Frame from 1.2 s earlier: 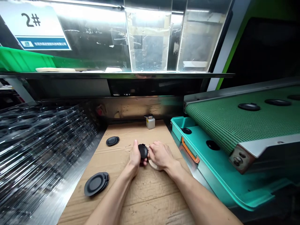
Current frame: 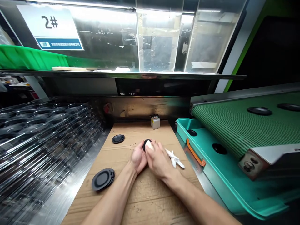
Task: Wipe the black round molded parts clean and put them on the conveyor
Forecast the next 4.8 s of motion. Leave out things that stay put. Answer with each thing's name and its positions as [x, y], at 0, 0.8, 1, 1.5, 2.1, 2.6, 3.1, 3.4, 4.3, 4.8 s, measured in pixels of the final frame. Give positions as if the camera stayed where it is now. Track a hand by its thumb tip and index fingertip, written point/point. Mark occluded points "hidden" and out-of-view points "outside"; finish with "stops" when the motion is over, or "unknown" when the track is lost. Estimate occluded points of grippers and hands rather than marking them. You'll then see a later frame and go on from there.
black round molded part: [147, 145] [148, 147] [150, 146] [151, 150] [147, 146] [148, 147] [153, 143] [150, 141] [148, 151] [150, 154]
cream half-round sponge pad: [149, 146] [153, 149] [152, 152] [156, 143] [147, 153] [150, 149] [161, 142] [161, 143] [157, 161] [157, 161]
small white cloth: [174, 159] [174, 159] [174, 159] [174, 159] [174, 159] [174, 159] [174, 159] [174, 159] [171, 154] [158, 156]
left hand: [145, 141]/[151, 139] [146, 141]/[152, 140] [149, 142]/[154, 142] [148, 143]/[154, 143] [143, 140]/[151, 140] [145, 140]/[152, 140] [154, 144]/[156, 140] [150, 142]/[152, 136] [145, 138]/[153, 144] [149, 140]/[156, 151]
right hand: [149, 152]/[147, 146] [153, 146]/[151, 144] [151, 148]/[150, 147] [156, 143]/[156, 143] [151, 147]/[149, 145] [154, 145]/[153, 145] [162, 138]/[160, 139] [161, 140]/[159, 141] [169, 152]/[172, 154] [158, 151]/[155, 154]

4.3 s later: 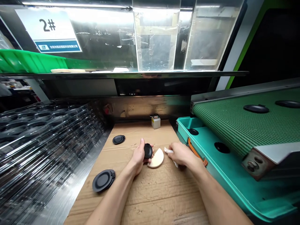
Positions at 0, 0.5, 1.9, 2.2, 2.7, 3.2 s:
black round molded part: [148, 151] [150, 155] [140, 142] [141, 139] [144, 143] [142, 153]
cream half-round sponge pad: [157, 159] [157, 159] [154, 157] [154, 153] [154, 155] [153, 155]
small white cloth: [171, 154] [157, 158] hidden hidden hidden hidden
left hand: [144, 138]/[153, 145] [148, 140]/[156, 152] [135, 137]/[141, 138] [138, 136]/[141, 136] [152, 147]/[139, 132] [142, 145]/[141, 147]
right hand: [169, 153]/[172, 154] [157, 152]/[155, 155] [156, 161]/[153, 153] [153, 159]/[155, 152] [153, 160]/[155, 154] [153, 160]/[152, 152]

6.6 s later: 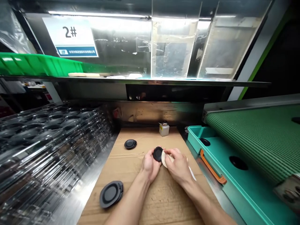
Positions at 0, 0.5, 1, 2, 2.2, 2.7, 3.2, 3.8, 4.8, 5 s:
black round molded part: [158, 154] [156, 155] [156, 158] [159, 158] [160, 158] [157, 161] [158, 161] [160, 157] [150, 152] [151, 152]
cream half-round sponge pad: [165, 159] [159, 154] [159, 152] [164, 161] [165, 169] [161, 160] [162, 159] [170, 163] [173, 181] [179, 193]
small white cloth: [192, 173] [192, 173] [192, 173] [192, 173] [192, 173] [192, 173] [192, 173] [192, 173] [192, 173] [185, 166]
left hand: [154, 149]/[158, 147] [155, 150]/[161, 148] [157, 151]/[164, 148] [158, 150]/[162, 149] [158, 151]/[164, 151] [157, 151]/[163, 151] [158, 151]/[163, 151] [157, 150]/[163, 150] [146, 146]/[152, 145] [145, 146]/[152, 145]
right hand: [169, 156]/[165, 153] [161, 158]/[159, 152] [159, 159]/[157, 150] [163, 158]/[161, 153] [164, 162]/[160, 161] [164, 155]/[162, 150] [164, 154]/[163, 149] [166, 156]/[164, 156] [165, 163]/[164, 165] [182, 159]/[184, 157]

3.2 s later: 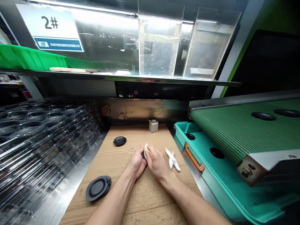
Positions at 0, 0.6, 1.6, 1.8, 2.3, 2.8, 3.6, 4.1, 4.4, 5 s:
black round molded part: [144, 154] [147, 150] [138, 146] [138, 147] [147, 154] [138, 146] [144, 152] [149, 157] stops
cream half-round sponge pad: [146, 150] [153, 153] [150, 165] [155, 173] stops
small white cloth: [172, 160] [172, 160] [172, 160] [169, 157] [150, 154] [160, 151] [158, 148] [152, 151] stops
left hand: [145, 145]/[150, 145] [144, 144]/[150, 144] [134, 141]/[140, 140] [133, 141]/[140, 140] [148, 146]/[152, 145] [133, 142]/[139, 139] [139, 141]/[148, 146] [147, 144]/[154, 158] stops
right hand: [151, 147]/[150, 143] [152, 149]/[151, 149] [150, 155]/[150, 158] [168, 151]/[169, 150] [150, 153]/[148, 151] [159, 153]/[160, 151] [157, 148]/[156, 151] [153, 151]/[152, 153] stops

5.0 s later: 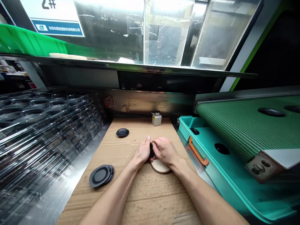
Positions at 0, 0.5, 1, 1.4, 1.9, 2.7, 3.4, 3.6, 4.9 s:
black round molded part: [151, 150] [151, 153] [140, 142] [138, 141] [149, 141] [149, 144] [149, 145] [148, 145] [149, 143]
cream half-round sponge pad: [160, 166] [160, 166] [160, 166] [154, 169] [152, 139] [157, 137] [153, 154] [151, 147] [154, 137]
small white cloth: [153, 144] [156, 147] [164, 144] [183, 157] stops
left hand: [150, 137]/[156, 151] [152, 138]/[157, 153] [139, 137]/[147, 139] [136, 138]/[141, 137] [148, 137]/[153, 134] [146, 137]/[152, 134] [148, 139]/[153, 138] [148, 139]/[154, 138] [147, 138]/[153, 136]
right hand: [154, 145]/[154, 148] [156, 146]/[156, 151] [162, 144]/[162, 145] [160, 176]/[155, 165] [150, 145]/[151, 138] [154, 142]/[156, 133] [153, 149]/[151, 148] [156, 143]/[153, 139] [154, 140]/[154, 136]

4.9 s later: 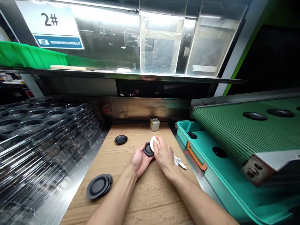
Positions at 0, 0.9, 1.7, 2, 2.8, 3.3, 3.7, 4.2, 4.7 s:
black round molded part: [149, 149] [149, 147] [153, 151] [141, 145] [154, 152] [157, 154] [152, 147] [140, 146] [148, 148]
cream half-round sponge pad: [153, 144] [161, 143] [161, 145] [155, 158] [161, 165] [161, 165] [161, 165] [154, 163] [143, 153]
small white cloth: [180, 162] [180, 162] hidden hidden [164, 156] [158, 148] [170, 145] [178, 156] [178, 156]
left hand: [147, 144]/[153, 142] [150, 146]/[148, 139] [156, 156]/[150, 135] [146, 147]/[139, 133] [160, 157]/[153, 138] [161, 156]/[156, 137] [157, 152]/[147, 133] [136, 140]/[137, 136] [145, 143]/[151, 143]
right hand: [154, 146]/[154, 142] [164, 141]/[164, 137] [163, 143]/[162, 140] [156, 150]/[156, 151] [162, 147]/[162, 149] [157, 149]/[157, 153] [168, 143]/[168, 147] [156, 169]/[152, 159] [146, 157]/[144, 149]

